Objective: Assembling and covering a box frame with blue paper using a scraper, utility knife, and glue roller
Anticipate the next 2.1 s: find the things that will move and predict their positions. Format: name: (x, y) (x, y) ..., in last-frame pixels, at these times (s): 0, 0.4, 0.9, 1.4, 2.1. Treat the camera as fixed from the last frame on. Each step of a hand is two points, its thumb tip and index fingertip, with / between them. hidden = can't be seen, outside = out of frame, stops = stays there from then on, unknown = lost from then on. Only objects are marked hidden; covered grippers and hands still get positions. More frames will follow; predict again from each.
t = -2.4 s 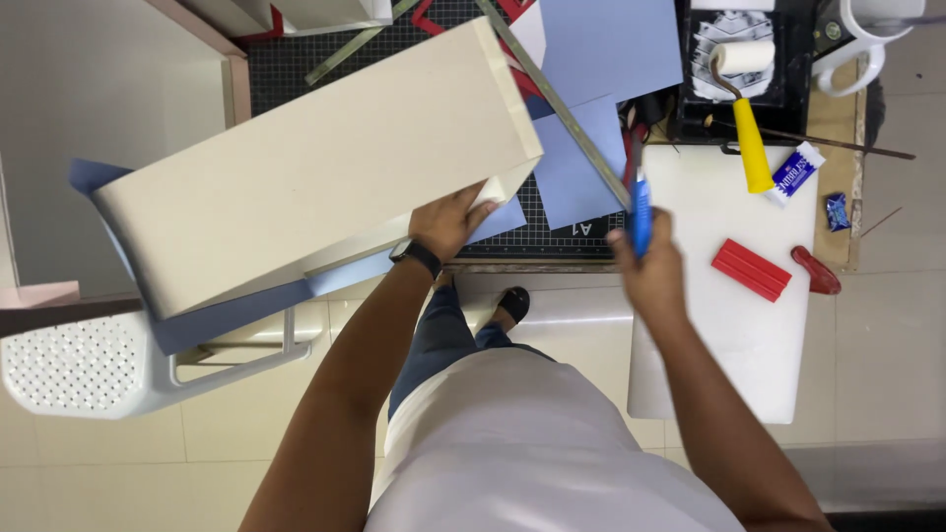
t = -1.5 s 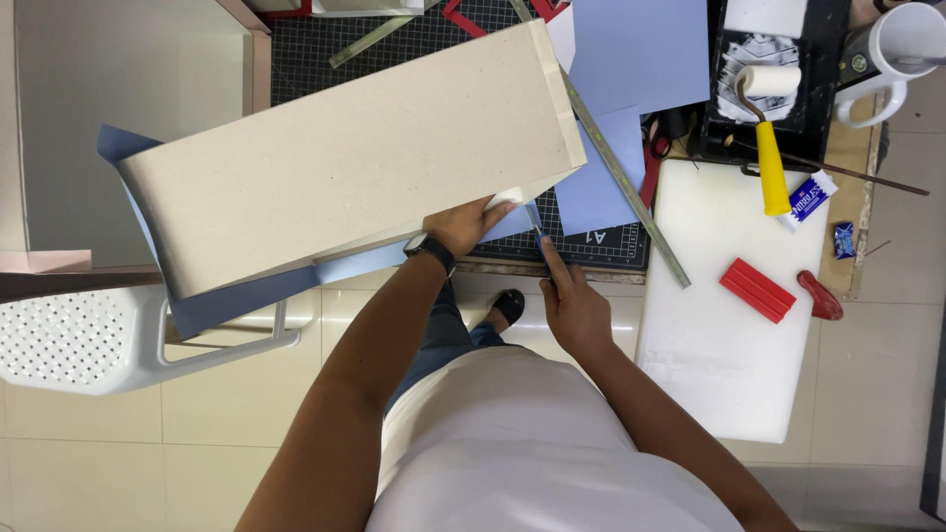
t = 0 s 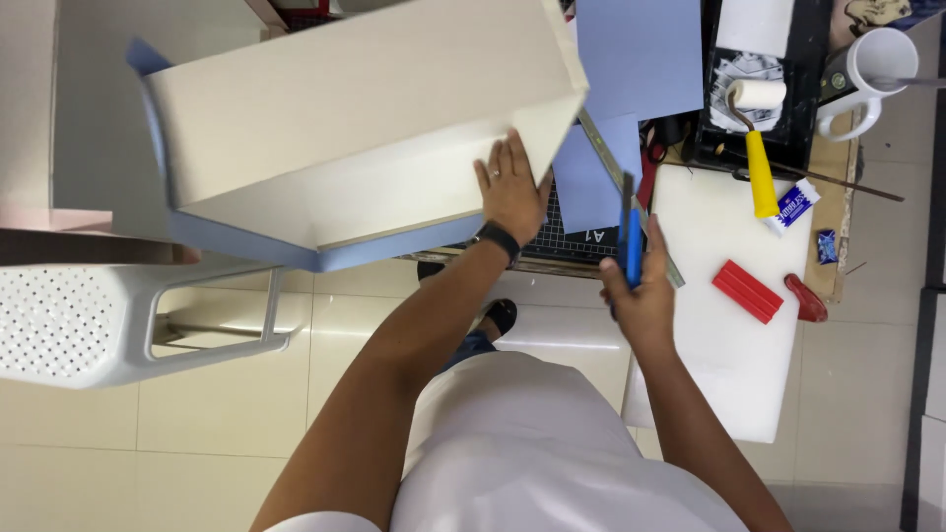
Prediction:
cardboard box frame with blue paper: (370, 130) (458, 163) (499, 98) (461, 32) (459, 20)
blue utility knife: (633, 241) (639, 220) (525, 197) (459, 247) (448, 238)
left hand: (556, 179)/(519, 135) (507, 330)/(518, 300) (431, 254)/(298, 165) (422, 179)/(302, 93) (422, 180)/(298, 94)
right hand: (609, 261)/(650, 218) (597, 233)/(623, 220) (494, 204)/(514, 195) (469, 266)/(456, 227) (463, 261)/(440, 218)

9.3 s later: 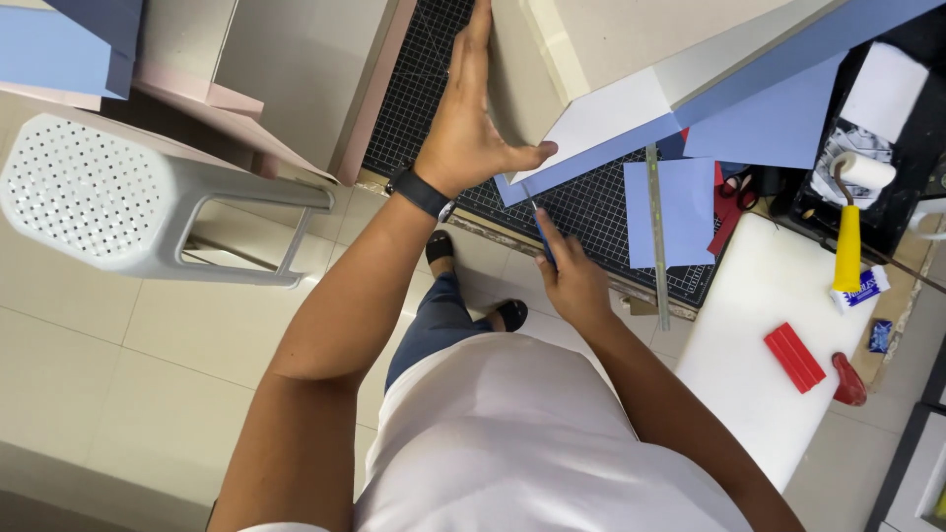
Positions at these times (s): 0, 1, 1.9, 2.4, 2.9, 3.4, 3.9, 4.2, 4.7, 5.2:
cardboard box frame with blue paper: (658, 66) (646, 60) (646, 61) (651, 71) (651, 76) (639, 98) (613, 176) (540, 372) outside (714, 513)
blue utility knife: (544, 236) (533, 236) (533, 237) (552, 246) (573, 256) (698, 231) (716, 212) stops
left hand: (556, 148)/(481, 1) (558, 149)/outside (558, 149)/outside (559, 149)/(486, 6) (557, 144)/(487, 4) (554, 148)/(495, 13) (581, 284)/(450, 174) (444, 459)/(371, 408) (458, 468)/(457, 433) outside/(643, 451)
right hand: (540, 256)/(543, 215) (531, 258)/(529, 214) (532, 259)/(530, 214) (531, 254)/(518, 203) (566, 273)/(577, 229) (685, 262)/(725, 202) (737, 213)/(690, 122) (572, 415)/(597, 327) outside (732, 486)/(746, 481)

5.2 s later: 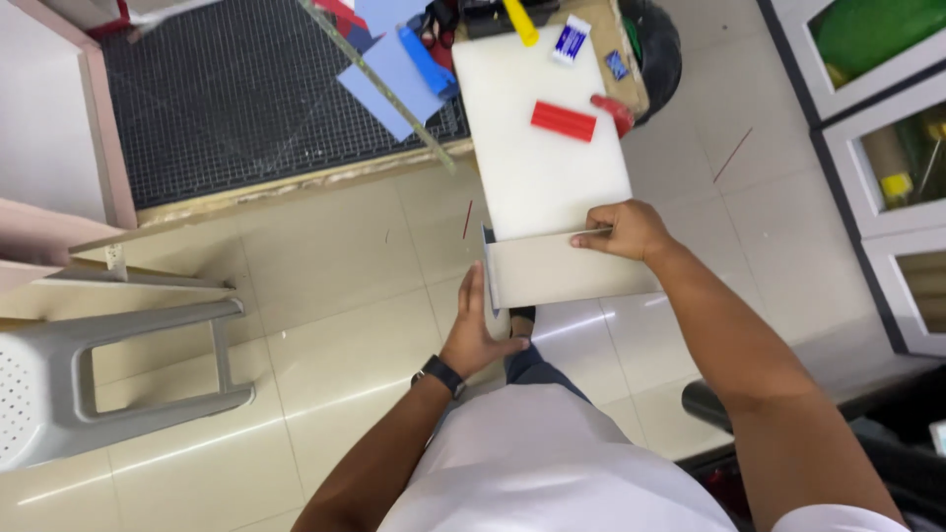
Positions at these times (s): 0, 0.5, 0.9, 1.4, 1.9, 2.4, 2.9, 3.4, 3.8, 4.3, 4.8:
cardboard box frame with blue paper: (569, 270) (579, 222) (583, 216) (584, 216) (576, 211) (562, 225) stops
thin brown glue brush: (568, 2) (568, 2) outside outside outside (544, 199) (517, 226) (515, 218) (512, 212) (523, 271) (535, 267)
left hand: (528, 343)/(474, 260) (543, 271)/(536, 217) (551, 269)/(508, 205) (557, 265)/(486, 216) (515, 240)/(487, 234) (494, 239)/(492, 238) (492, 242)/(495, 238) stops
right hand: (576, 243)/(590, 235) (589, 81)/(599, 89) outside outside outside (550, 195)/(549, 208) (504, 223)/(512, 232) (506, 213)/(511, 226) (502, 206)/(507, 219) (514, 267)/(521, 281) (523, 260)/(528, 273)

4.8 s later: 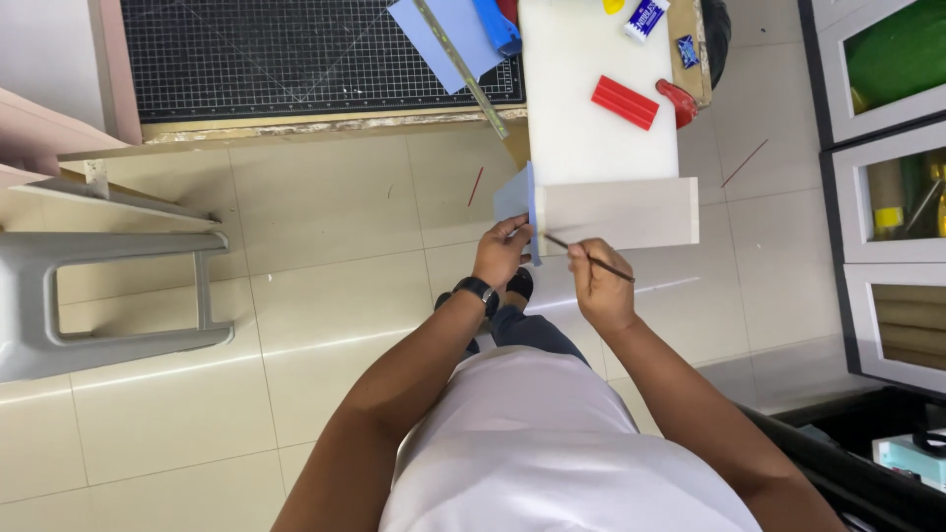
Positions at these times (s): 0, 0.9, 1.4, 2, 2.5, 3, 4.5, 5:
thin brown glue brush: (588, 257) (577, 192) (580, 233) (666, 191) outside outside hidden hidden
red rectangular plastic scraper: (625, 102) (625, 102) (625, 102) (625, 102) (625, 102) (610, 124) hidden (556, 217)
left hand: (530, 227)/(531, 217) (528, 225)/(529, 216) (529, 225)/(529, 216) (529, 222)/(530, 214) (535, 223)/(530, 214) (542, 224)/(528, 212) (527, 248)/(528, 236) (543, 229)/(532, 225)
right hand: (573, 247)/(574, 261) (558, 185)/(562, 196) (561, 226)/(565, 236) (649, 185)/(628, 196) outside (602, 128)/(619, 102) (532, 194)/(530, 191) (562, 227)/(561, 213)

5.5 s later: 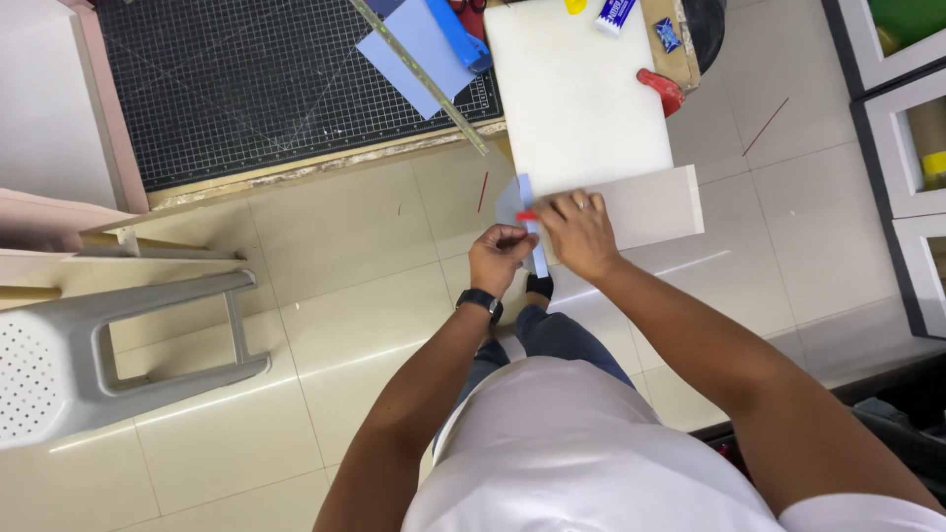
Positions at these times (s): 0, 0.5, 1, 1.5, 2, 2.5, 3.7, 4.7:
red rectangular plastic scraper: (529, 216) (526, 217) (536, 265) (555, 263) (552, 245) (560, 270) (550, 211) (547, 216)
left hand: (537, 237)/(524, 235) (526, 268)/(523, 234) (517, 268)/(523, 233) stops
right hand: (541, 221)/(540, 216) (536, 219)/(532, 213) (546, 260)/(547, 258) (565, 262)/(561, 257) (564, 247)/(560, 241) (570, 266)/(568, 265) (556, 219)/(560, 215) (555, 223)/(559, 217)

